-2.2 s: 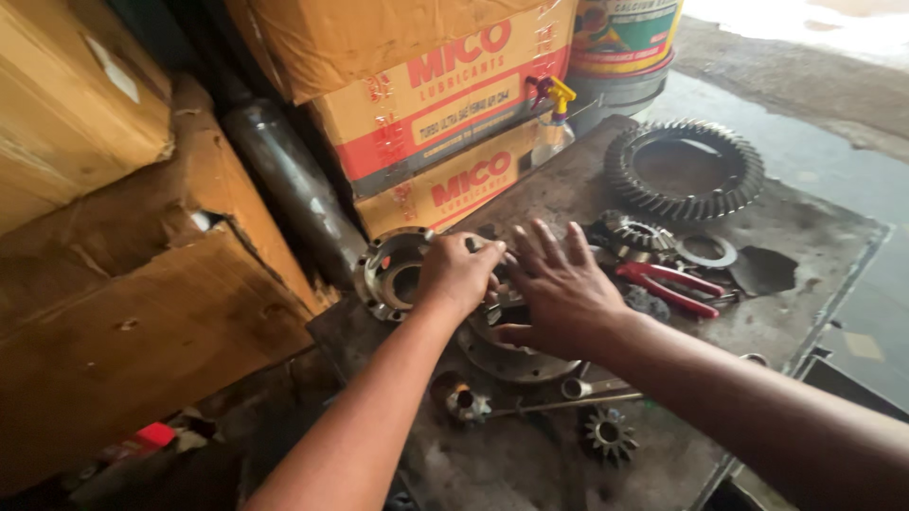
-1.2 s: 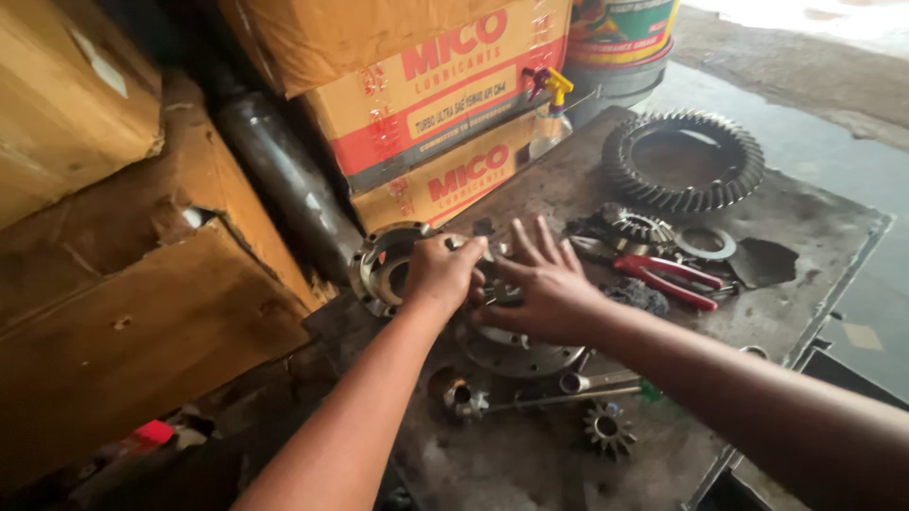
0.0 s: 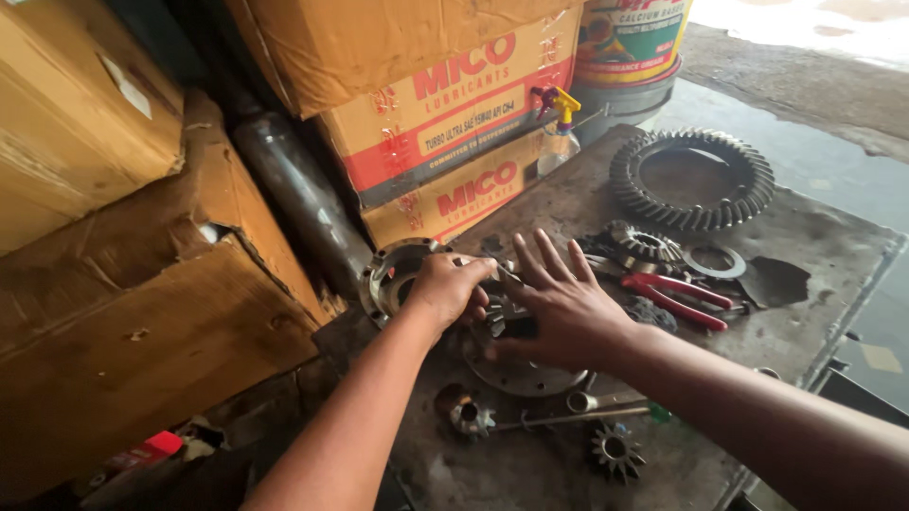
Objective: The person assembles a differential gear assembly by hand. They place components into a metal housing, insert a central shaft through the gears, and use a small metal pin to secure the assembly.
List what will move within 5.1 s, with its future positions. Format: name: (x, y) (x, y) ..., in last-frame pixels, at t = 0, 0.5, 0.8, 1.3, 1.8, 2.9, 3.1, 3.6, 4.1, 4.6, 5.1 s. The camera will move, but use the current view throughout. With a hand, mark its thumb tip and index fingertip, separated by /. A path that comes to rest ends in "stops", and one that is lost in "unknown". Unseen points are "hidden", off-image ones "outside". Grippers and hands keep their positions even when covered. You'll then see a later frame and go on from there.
spider gears on cross shaft: (500, 312) (499, 314) (499, 313) (497, 316) (497, 309) (509, 287) (510, 291) (506, 309) stops
right hand: (493, 358)/(494, 267) (488, 374)/(489, 271) (493, 375)/(497, 279) (485, 354)/(499, 277) (487, 368)/(502, 281) (515, 315)/(527, 289) (520, 285)/(518, 271) (520, 333)/(513, 268) (515, 348)/(503, 266) (494, 322)/(505, 261) (510, 348)/(508, 267)

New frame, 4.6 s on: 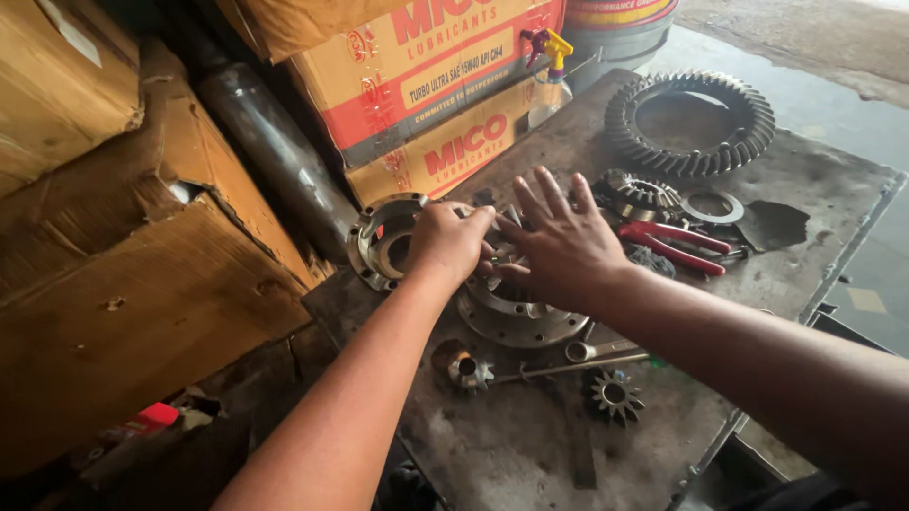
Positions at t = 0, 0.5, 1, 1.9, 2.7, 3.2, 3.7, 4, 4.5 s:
notched steel shaft: (476, 214) (474, 213) (477, 213) (473, 215) (475, 213) (471, 223) (469, 224) (471, 228) (465, 233)
right hand: (491, 275)/(501, 212) (510, 301)/(505, 217) (498, 296)/(501, 206) (503, 301)/(504, 212) (500, 307)/(503, 216) (493, 304)/(495, 215) (502, 311)/(501, 240) (498, 315)/(494, 232) (519, 252)/(514, 249)

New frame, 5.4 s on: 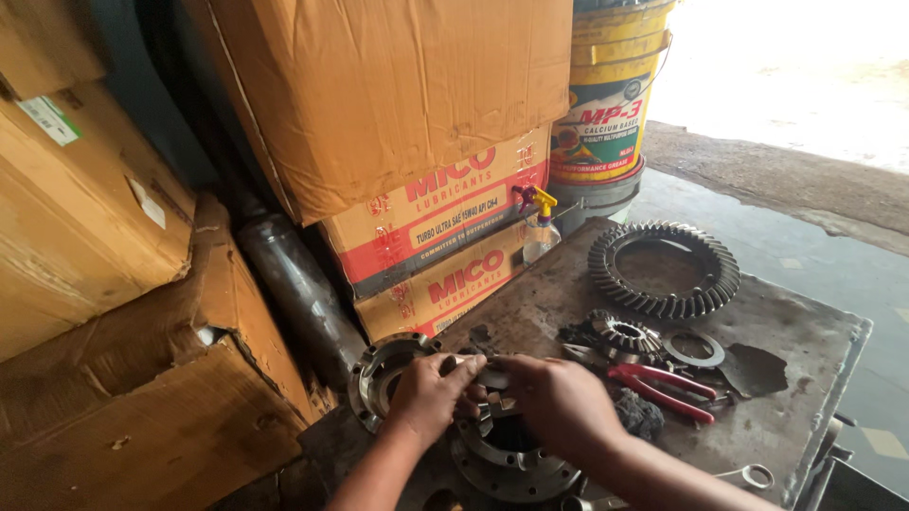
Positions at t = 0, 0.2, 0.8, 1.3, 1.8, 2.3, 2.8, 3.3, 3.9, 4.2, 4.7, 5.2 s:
notched steel shaft: (472, 363) (463, 378) (471, 380) (471, 375) (478, 375) (476, 379) (474, 375) (472, 373) (478, 378) stops
left hand: (478, 362)/(483, 374) (481, 376)/(482, 357) (484, 391)/(485, 367) (483, 384)/(487, 367) (489, 384)/(494, 380) (489, 385)/(494, 377) (486, 385)/(495, 378) (483, 381)/(491, 372) (486, 389)/(490, 381) (486, 388)/(492, 379) (496, 392)/(497, 385) (495, 392)/(497, 385)
right hand: (514, 386)/(496, 362) (509, 422)/(489, 359) (514, 395)/(496, 352) (518, 379)/(498, 360) (525, 388)/(501, 368) (523, 395)/(502, 375) (519, 399)/(495, 375) (517, 400)/(493, 376) (524, 396)/(504, 371) (509, 399)/(487, 374) stops

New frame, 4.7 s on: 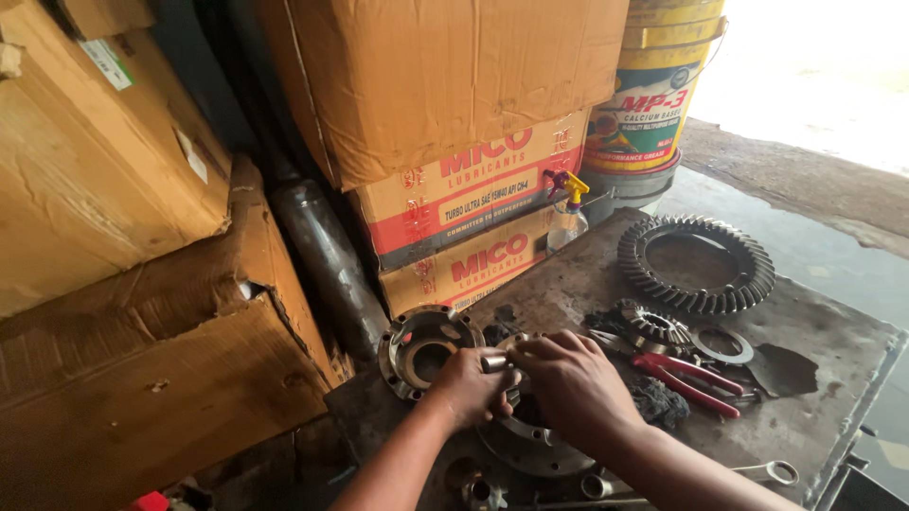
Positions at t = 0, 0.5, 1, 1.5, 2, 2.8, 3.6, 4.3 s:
notched steel shaft: (500, 362) (498, 363) (502, 359) (497, 361) (500, 345) (499, 350) (525, 357) (521, 356)
spider gears on cross shaft: (514, 392) (515, 392) (521, 387) (515, 391) (524, 387) (537, 395) (554, 382) (554, 382)
left hand: (520, 373)/(520, 367) (519, 373)/(521, 367) (516, 375)/(521, 366) (513, 370)/(517, 366) (520, 360)/(519, 363) (523, 365)/(518, 356) (529, 368)/(525, 348) (524, 367)/(522, 350)
right hand: (536, 385)/(509, 353) (532, 380)/(509, 351) (543, 388)/(520, 360) (539, 387)/(512, 358) (532, 370)/(509, 347) (535, 354)/(519, 345) (577, 342)/(572, 317) (612, 279)/(607, 253)

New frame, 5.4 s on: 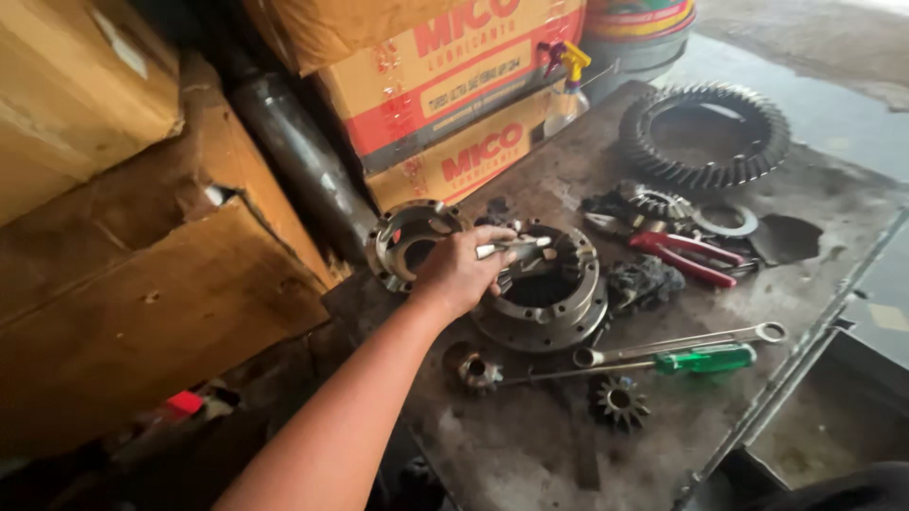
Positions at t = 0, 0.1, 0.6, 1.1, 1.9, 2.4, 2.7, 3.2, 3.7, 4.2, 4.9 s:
notched steel shaft: (513, 247) (515, 245) (502, 244) (490, 238) (491, 244) (487, 234) (483, 236) stops
spider gears on cross shaft: (534, 265) (534, 265) (534, 265) (520, 268) (511, 266) (510, 262) (510, 269) (505, 267) stops
left hand: (516, 256)/(516, 237) (516, 257)/(514, 239) (506, 256)/(503, 234) (508, 244)/(510, 229) (503, 247)/(494, 254) (497, 238)/(494, 232) (496, 241)/(494, 228) (494, 241)/(496, 224) (500, 247)/(494, 256) (498, 248)/(494, 242) (495, 247)/(496, 247)
right hand: (590, 181)/(588, 147) (592, 187)/(590, 153) (583, 236)/(572, 202) (522, 239)/(508, 220) (531, 254)/(509, 226) (525, 253)/(497, 226) (523, 248)/(501, 226) (521, 248)/(486, 225) (527, 257)/(495, 233) (523, 263)/(496, 234) (528, 260)/(503, 228)

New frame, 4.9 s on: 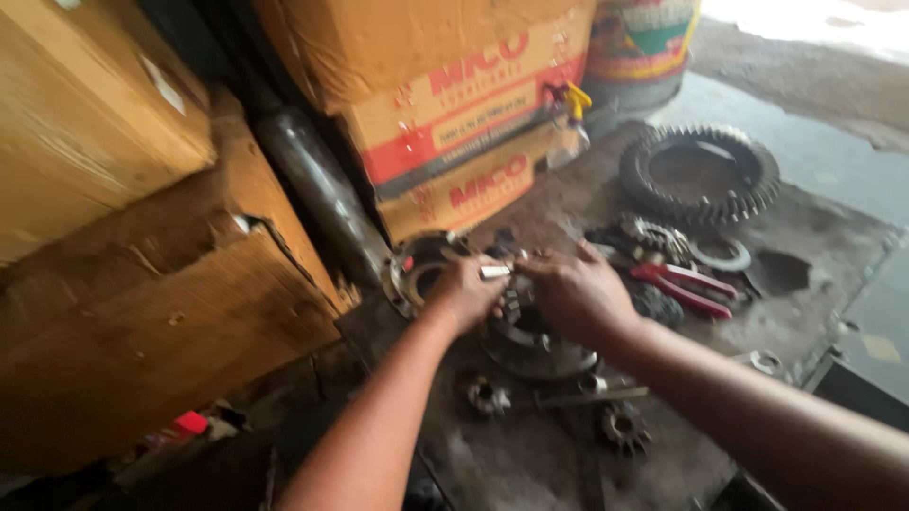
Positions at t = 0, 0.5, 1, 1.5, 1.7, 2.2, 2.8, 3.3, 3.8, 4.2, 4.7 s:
right hand: (541, 290)/(516, 259) (544, 291)/(523, 260) (547, 280)/(527, 255) (552, 282)/(529, 260) (551, 286)/(534, 263) stops

